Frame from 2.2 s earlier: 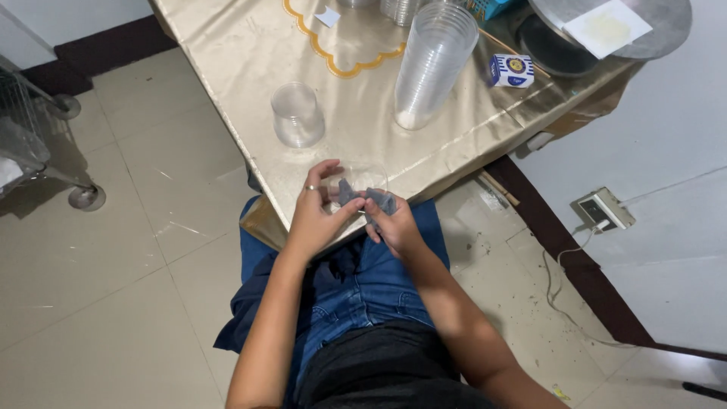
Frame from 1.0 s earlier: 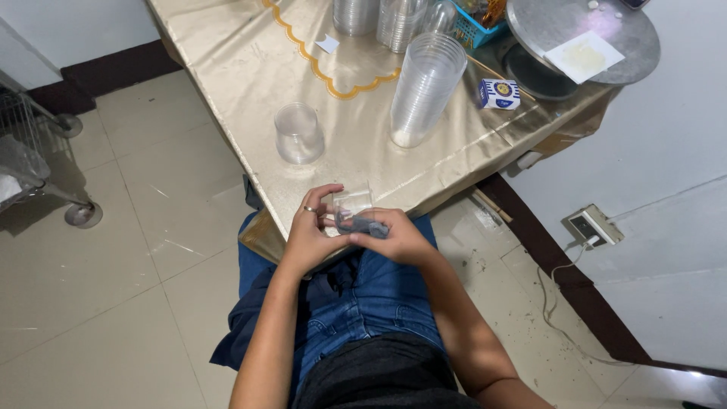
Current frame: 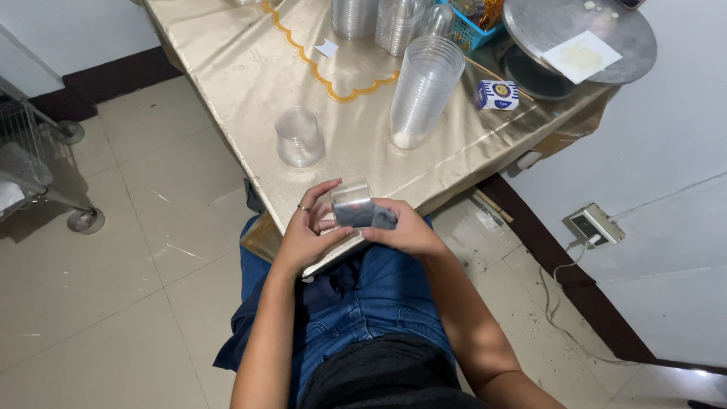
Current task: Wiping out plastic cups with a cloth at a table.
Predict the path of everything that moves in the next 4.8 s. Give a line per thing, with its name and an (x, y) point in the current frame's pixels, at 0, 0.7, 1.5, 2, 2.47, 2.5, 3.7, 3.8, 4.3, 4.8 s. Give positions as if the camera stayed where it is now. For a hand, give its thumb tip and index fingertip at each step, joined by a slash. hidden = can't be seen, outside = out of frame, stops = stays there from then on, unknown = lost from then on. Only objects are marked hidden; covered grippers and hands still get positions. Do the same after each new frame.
right hand: (363, 234)/(353, 209) (354, 238)/(349, 222) stops

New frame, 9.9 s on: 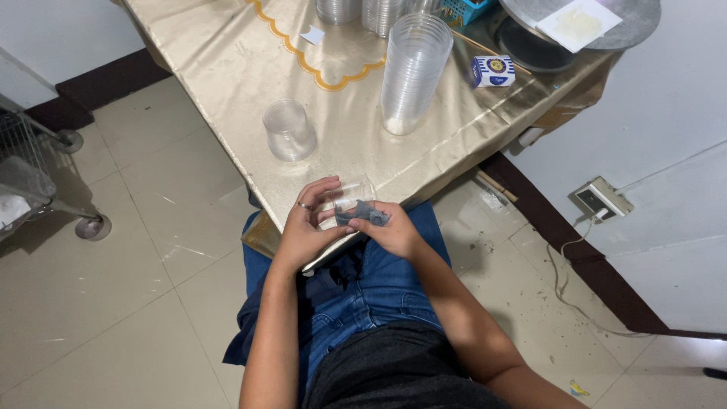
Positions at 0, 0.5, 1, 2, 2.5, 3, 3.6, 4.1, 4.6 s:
clear plastic cup: (354, 201) (354, 201) (354, 201) (354, 198) (341, 208) (340, 203) (346, 210) (343, 205) (350, 214)
gray cloth: (363, 212) (363, 213) (363, 213) (365, 214) (357, 232) (354, 229) (358, 222) (356, 214) (363, 227)
left hand: (352, 230)/(338, 183) (352, 230)/(338, 183) (351, 230)/(339, 185) (345, 226)/(326, 175) (330, 224)/(329, 182) (340, 229)/(326, 182) (345, 241)/(338, 185) (346, 235)/(333, 180) (348, 244)/(343, 187)
right hand: (353, 222)/(348, 215) (353, 223)/(348, 216) (353, 225)/(348, 216) (352, 224)/(348, 216) (346, 253)/(337, 227) (347, 259)/(333, 219) (375, 241)/(349, 215) (355, 237)/(346, 199) (370, 251)/(360, 240)

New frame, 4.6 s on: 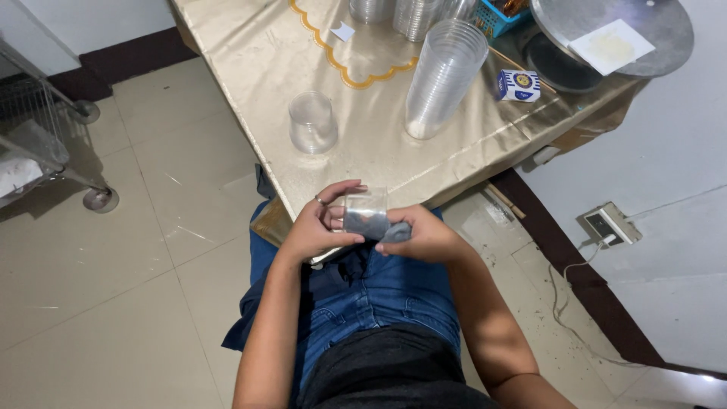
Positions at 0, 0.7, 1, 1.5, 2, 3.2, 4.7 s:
clear plastic cup: (365, 212) (367, 208) (373, 204) (369, 192) (366, 201) (352, 194) (365, 201)
gray cloth: (376, 226) (373, 222) (381, 214) (377, 206) (375, 214) (387, 199) (371, 217)
left hand: (360, 242)/(360, 185) (363, 237)/(359, 184) (369, 234)/(366, 183) (349, 205)/(348, 169) (359, 222)/(348, 178) (363, 218)/(352, 176) (361, 228)/(352, 174)
right hand: (381, 251)/(371, 239) (361, 247)/(358, 228) (373, 228)/(367, 212) (366, 219)/(371, 206) (367, 244)/(365, 211) (381, 218)/(384, 193) (364, 244)/(357, 220)

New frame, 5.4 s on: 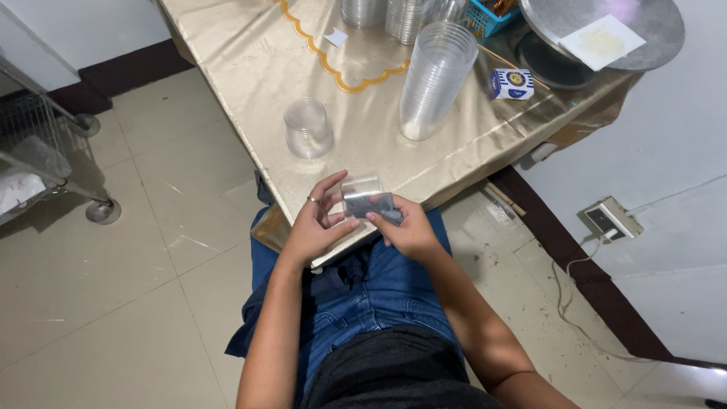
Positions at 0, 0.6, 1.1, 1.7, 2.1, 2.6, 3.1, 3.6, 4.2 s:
clear plastic cup: (363, 197) (369, 207) (357, 215) (353, 206) (346, 200) (346, 199) (354, 208) (364, 205) (364, 205)
gray cloth: (374, 208) (375, 222) (368, 230) (369, 218) (407, 196) (370, 213) (367, 231) (374, 205) (377, 200)
left hand: (359, 228)/(346, 174) (356, 223)/(349, 181) (364, 248)/(360, 188) (365, 232)/(348, 181) (357, 223)/(337, 173) (358, 224)/(337, 175) (364, 235)/(350, 184) (371, 231)/(357, 180) (369, 235)/(361, 194)
right hand: (369, 217)/(369, 205) (367, 248)/(358, 222) (370, 263)/(354, 224) (366, 252)/(361, 205) (413, 198)/(408, 192) (381, 215)/(365, 204) (361, 263)/(343, 220) (395, 203)/(372, 191) (423, 175)/(384, 183)

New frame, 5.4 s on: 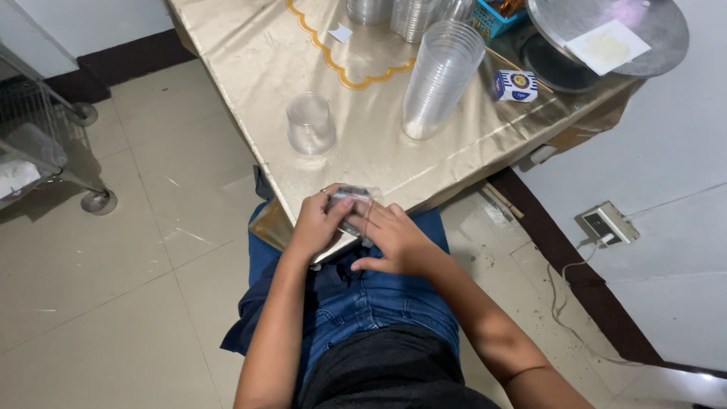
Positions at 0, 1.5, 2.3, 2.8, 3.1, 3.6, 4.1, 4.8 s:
clear plastic cup: (353, 210) (354, 206) (348, 201) (343, 207) (352, 202) (349, 199) (342, 198) (337, 197)
gray cloth: (352, 210) (355, 221) (394, 190) (335, 181) (357, 175) (373, 197) (366, 191) (354, 187)
left hand: (352, 198)/(354, 191) (352, 203)/(351, 186) (367, 221)/(305, 156) (364, 213)/(311, 157) (370, 221)/(312, 159) (353, 223)/(324, 160) (357, 214)/(331, 166) (355, 217)/(327, 161)
right hand: (355, 271)/(347, 216) (352, 271)/(345, 216) (402, 197)/(403, 164) (334, 200)/(337, 165) (378, 168)/(351, 162) (352, 233)/(370, 187) (345, 231)/(376, 184) (337, 234)/(366, 180)

